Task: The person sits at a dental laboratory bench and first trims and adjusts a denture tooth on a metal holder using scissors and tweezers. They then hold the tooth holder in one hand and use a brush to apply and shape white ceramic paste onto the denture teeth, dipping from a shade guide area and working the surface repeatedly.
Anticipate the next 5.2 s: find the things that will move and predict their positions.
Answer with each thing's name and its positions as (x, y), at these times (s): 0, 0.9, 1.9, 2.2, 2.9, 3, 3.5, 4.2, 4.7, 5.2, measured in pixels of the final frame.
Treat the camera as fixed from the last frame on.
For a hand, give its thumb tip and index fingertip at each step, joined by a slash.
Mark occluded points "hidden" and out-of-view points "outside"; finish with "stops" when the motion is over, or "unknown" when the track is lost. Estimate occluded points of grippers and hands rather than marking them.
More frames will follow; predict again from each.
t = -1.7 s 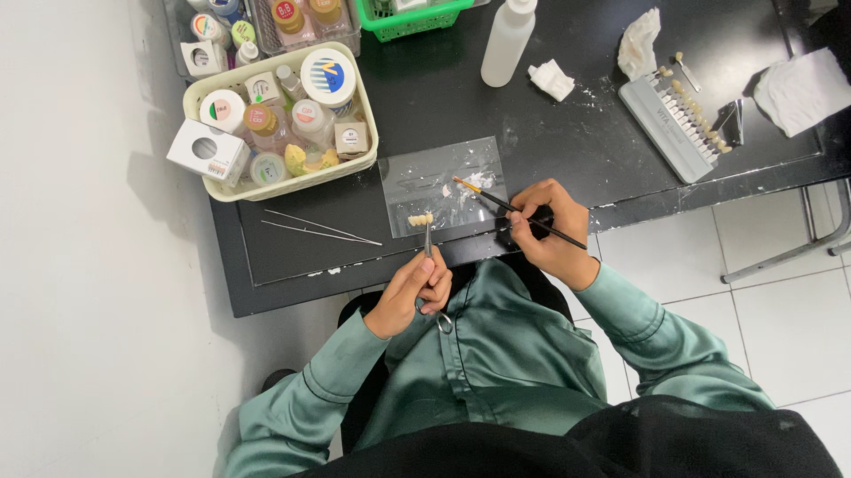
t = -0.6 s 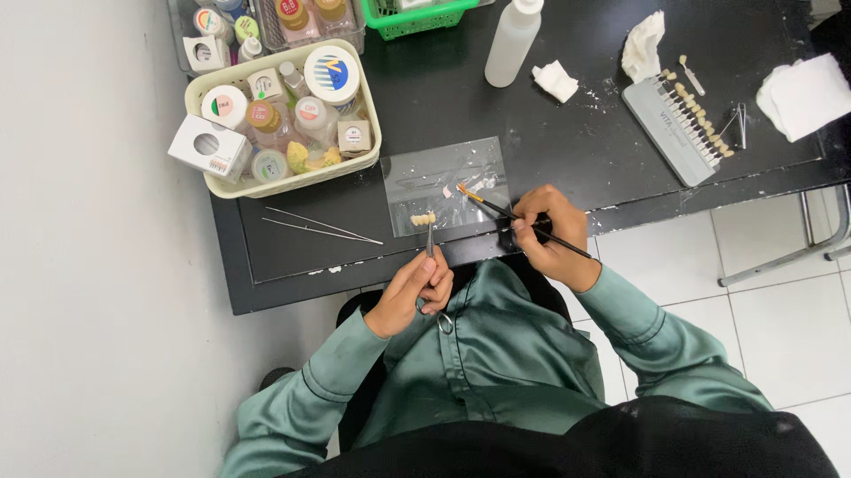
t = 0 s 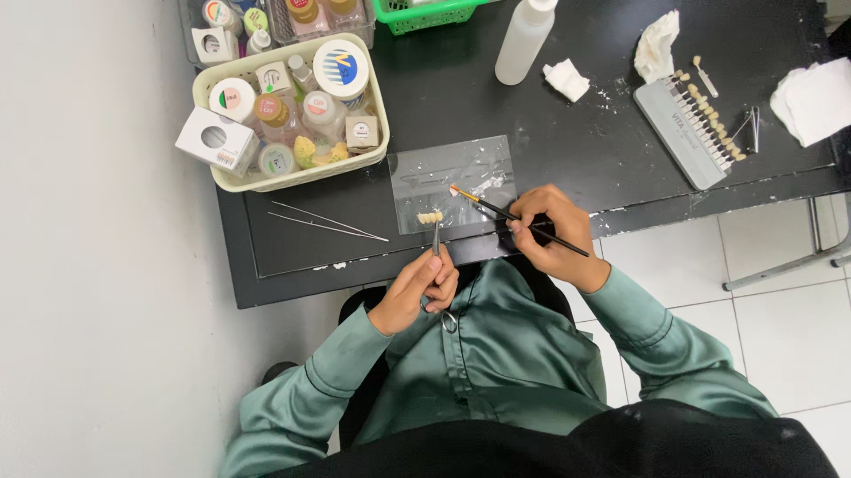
black-handled brush with gold ferrule: (520, 220) (522, 225) (531, 194) (523, 215) (529, 215) (528, 216) (533, 216) (531, 214) (526, 216) (524, 211)
right hand: (515, 223)/(527, 221) (518, 225)/(530, 224) (527, 198)/(544, 197) (519, 216)/(535, 212) (526, 208)/(545, 211) (525, 210)/(542, 211) (535, 207)/(550, 211) (528, 208)/(544, 210) stops

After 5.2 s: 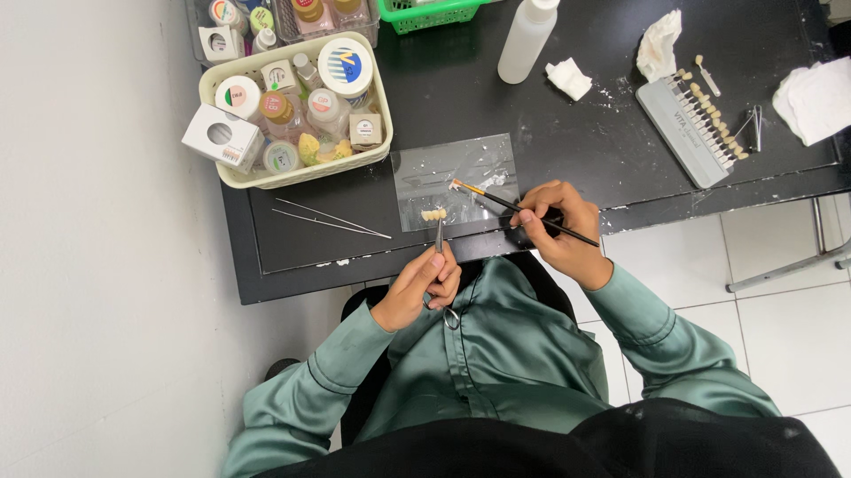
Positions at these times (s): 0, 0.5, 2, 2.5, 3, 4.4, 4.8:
black-handled brush with gold ferrule: (525, 212) (526, 216) (549, 198) (543, 204) (538, 206) (543, 206) (547, 201)
left hand: (437, 256)/(439, 278) (436, 256)/(439, 279) (452, 265)/(459, 282) stops
right hand: (524, 210)/(540, 211) (523, 211)/(539, 214) (552, 200)/(555, 194) (539, 204)/(547, 201) (532, 208)/(540, 203) (535, 209)/(551, 202) (539, 205)/(556, 198)

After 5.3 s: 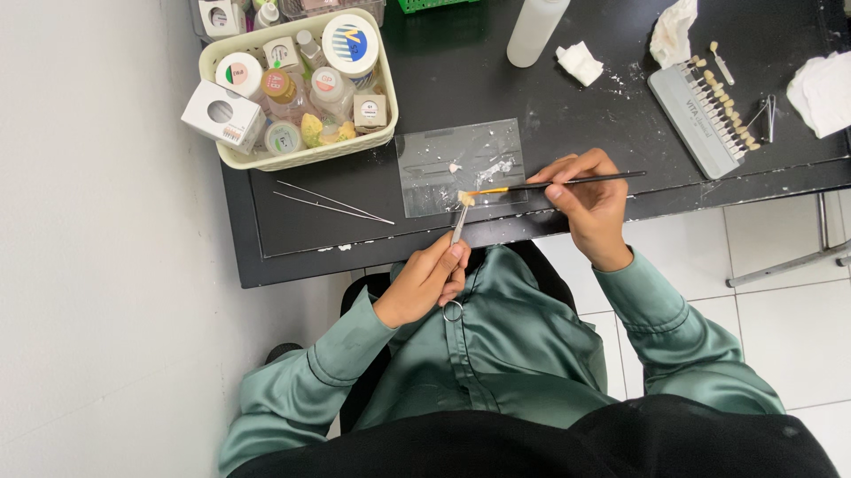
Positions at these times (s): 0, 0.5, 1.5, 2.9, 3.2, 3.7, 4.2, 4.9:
black-handled brush with gold ferrule: (556, 183) (576, 170) (563, 165) (537, 160) (535, 160) (533, 158) (538, 152) (552, 166)
left hand: (457, 247)/(464, 264) (459, 255)/(471, 209) stops
right hand: (550, 186)/(565, 180) (578, 166)/(590, 165) (560, 166)/(568, 161) (543, 156)/(553, 157) (538, 157)/(547, 155) (535, 155)/(543, 155) (551, 143)/(557, 146) (572, 153)/(575, 159)

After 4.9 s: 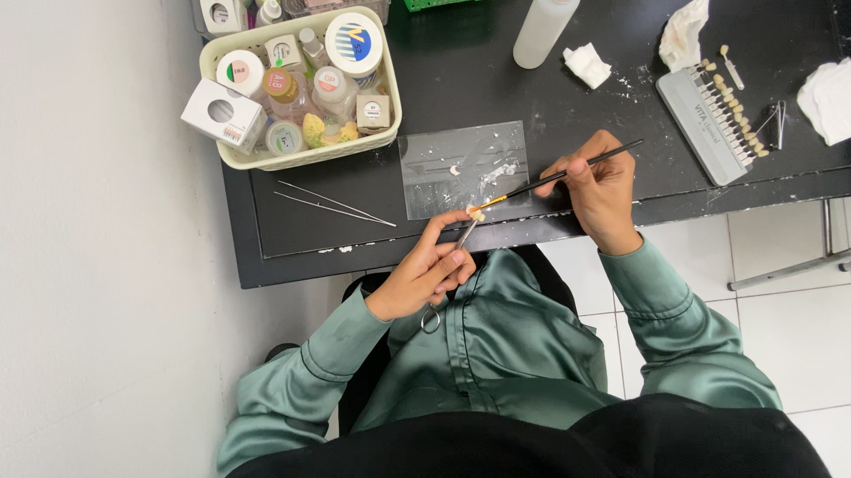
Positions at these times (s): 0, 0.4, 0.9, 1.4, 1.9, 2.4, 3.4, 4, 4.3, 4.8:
black-handled brush with gold ferrule: (557, 175) (558, 175) (558, 175) (560, 175) (561, 177) (561, 177) (560, 179) (563, 179) (579, 176) (553, 250)
right hand: (578, 163)/(581, 168) (584, 160)/(583, 167) (584, 159)/(584, 167) (584, 162)/(584, 167) (583, 160)/(584, 168) (578, 161)/(582, 166) (577, 160)/(582, 168) (586, 158)/(583, 169) (597, 167)/(584, 172) (511, 235)/(533, 233)

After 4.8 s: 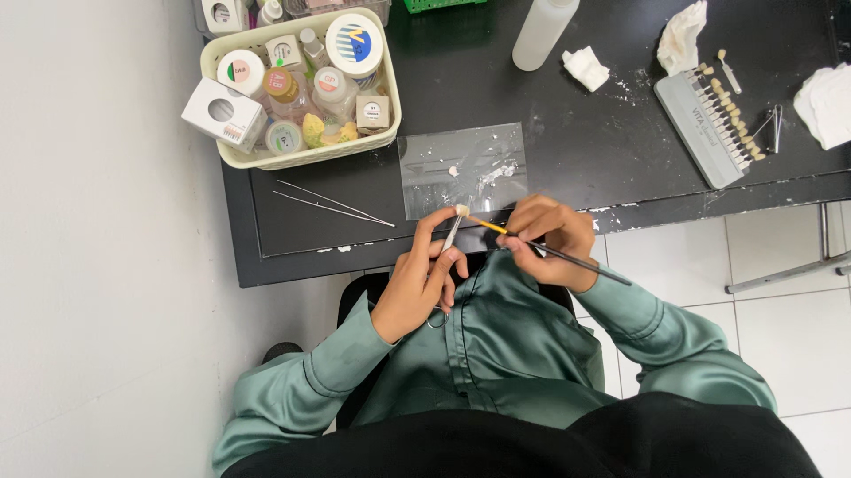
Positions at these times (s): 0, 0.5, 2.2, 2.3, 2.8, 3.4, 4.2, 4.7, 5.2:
black-handled brush with gold ferrule: (548, 250) (529, 256) (527, 256) (529, 256) (530, 254) (525, 253) (529, 254) (531, 199) (529, 198)
right hand: (507, 234)/(529, 232) (494, 241)/(514, 238) (492, 239)/(512, 238) (493, 240)/(512, 239) (497, 235)/(515, 235) (489, 233)/(507, 234) (491, 234)/(509, 234) (509, 194)/(513, 181) (501, 193)/(514, 185)

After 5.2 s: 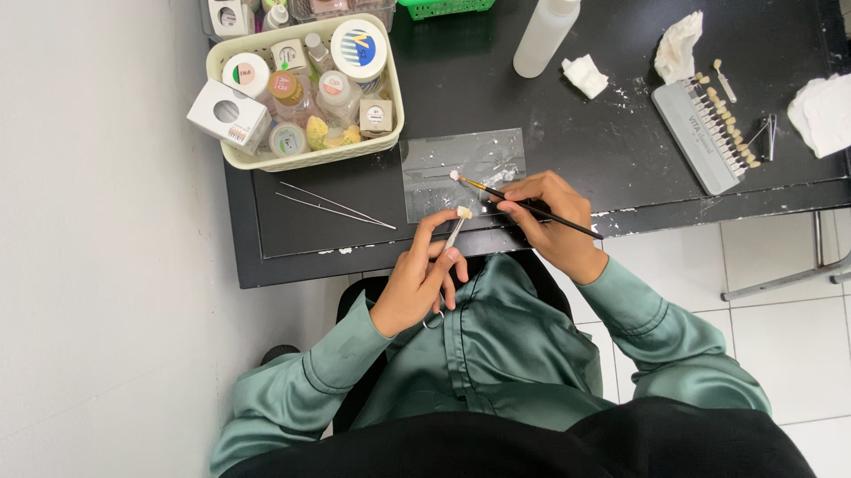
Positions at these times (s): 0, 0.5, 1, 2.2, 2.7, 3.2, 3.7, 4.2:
black-handled brush with gold ferrule: (529, 208) (526, 210) (523, 210) (522, 199) (525, 183) (551, 184) stops
right hand: (502, 203)/(515, 195) (497, 207)/(508, 200) (494, 210)/(504, 201) (503, 197)/(504, 188) (513, 186)/(512, 176) (552, 179)/(547, 183) (545, 181)/(539, 186) (540, 182)/(538, 185)

